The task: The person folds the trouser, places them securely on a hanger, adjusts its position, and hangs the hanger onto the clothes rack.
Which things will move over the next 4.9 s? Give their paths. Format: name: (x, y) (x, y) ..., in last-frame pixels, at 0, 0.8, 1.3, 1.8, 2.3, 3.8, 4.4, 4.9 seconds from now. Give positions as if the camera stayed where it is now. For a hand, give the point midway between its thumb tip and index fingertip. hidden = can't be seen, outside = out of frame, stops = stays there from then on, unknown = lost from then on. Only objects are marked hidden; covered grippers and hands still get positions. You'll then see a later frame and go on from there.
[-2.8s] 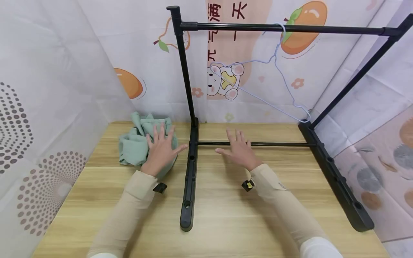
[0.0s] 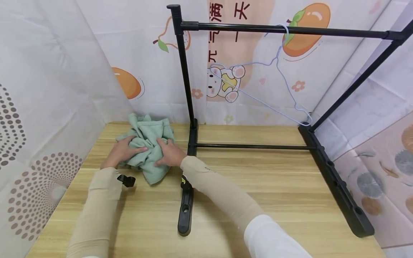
light green trousers: (149, 147) (147, 147) (146, 149) (151, 147) (155, 144) (197, 180) (198, 184) (196, 184)
left hand: (137, 141) (132, 145) (136, 148) (139, 143) (145, 140) (198, 185) (194, 180) (171, 164)
right hand: (151, 151) (150, 154) (144, 155) (148, 151) (156, 147) (211, 193) (216, 195) (223, 182)

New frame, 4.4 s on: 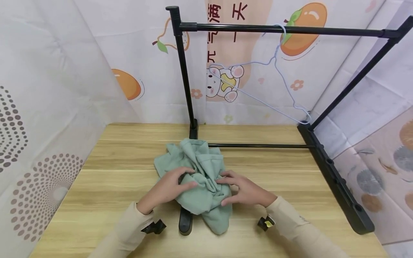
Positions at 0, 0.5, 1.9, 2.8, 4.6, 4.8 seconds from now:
light green trousers: (199, 183) (196, 183) (196, 183) (197, 183) (216, 182) (216, 182)
left hand: (194, 179) (171, 163) (161, 170) (162, 168) unknown
right hand: (217, 194) (223, 181) (220, 171) (221, 173) (333, 185) (325, 176)

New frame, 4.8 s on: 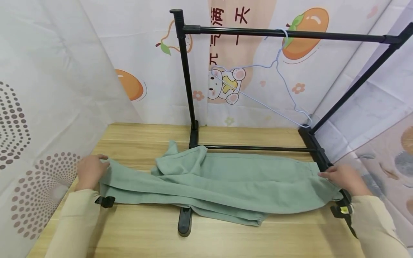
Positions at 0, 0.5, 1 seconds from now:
left hand: (103, 162) (145, 149) (161, 148)
right hand: (325, 179) (289, 163) (280, 166)

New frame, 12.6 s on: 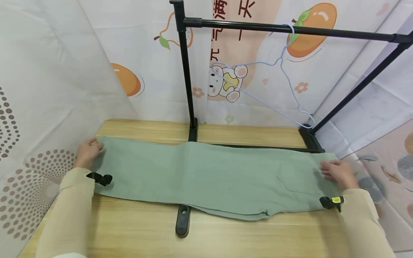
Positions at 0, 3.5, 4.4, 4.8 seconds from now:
left hand: (93, 140) (75, 150) (81, 161) (75, 175)
right hand: (323, 165) (355, 167) (344, 171) (351, 177)

